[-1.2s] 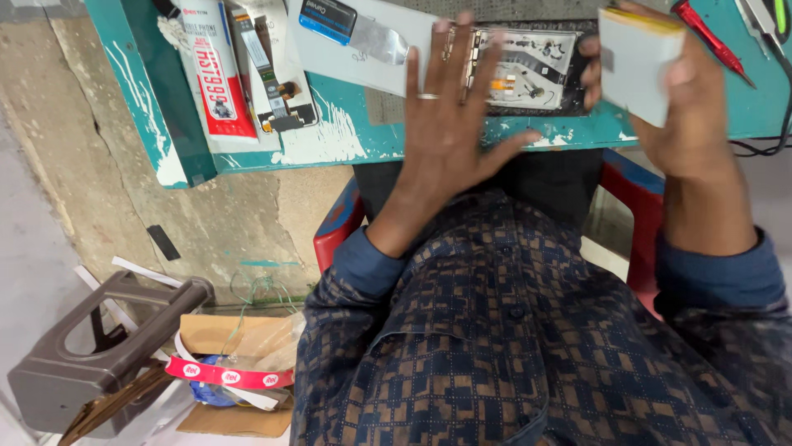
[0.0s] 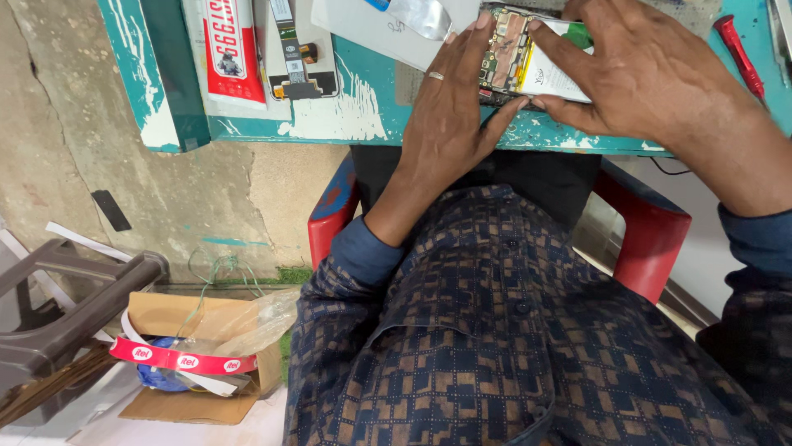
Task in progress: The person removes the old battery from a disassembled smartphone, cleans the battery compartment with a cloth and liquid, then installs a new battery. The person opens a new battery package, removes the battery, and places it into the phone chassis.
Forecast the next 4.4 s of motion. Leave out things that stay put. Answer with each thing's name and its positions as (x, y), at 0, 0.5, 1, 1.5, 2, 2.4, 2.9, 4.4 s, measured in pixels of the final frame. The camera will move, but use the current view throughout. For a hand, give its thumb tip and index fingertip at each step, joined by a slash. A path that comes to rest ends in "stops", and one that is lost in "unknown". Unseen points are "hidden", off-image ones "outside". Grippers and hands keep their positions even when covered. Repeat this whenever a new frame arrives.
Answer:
white phone battery with yellow edge: (569, 62) (571, 60) (584, 50) (583, 53) (586, 55) (586, 58) (581, 62) hidden
left hand: (525, 101)/(479, 31) (526, 104)/(515, 61) (523, 106)/(515, 68) (527, 106)/(519, 67) (529, 108)/(521, 69) (529, 108)/(521, 71) (530, 108)/(521, 72) (523, 100)/(515, 47)
right hand: (539, 100)/(541, 23) (556, 103)/(551, 15) (576, 86)/(560, 9) (573, 88)/(557, 19) (577, 93)/(561, 17) (579, 95)/(562, 19) (574, 102)/(564, 23) unknown

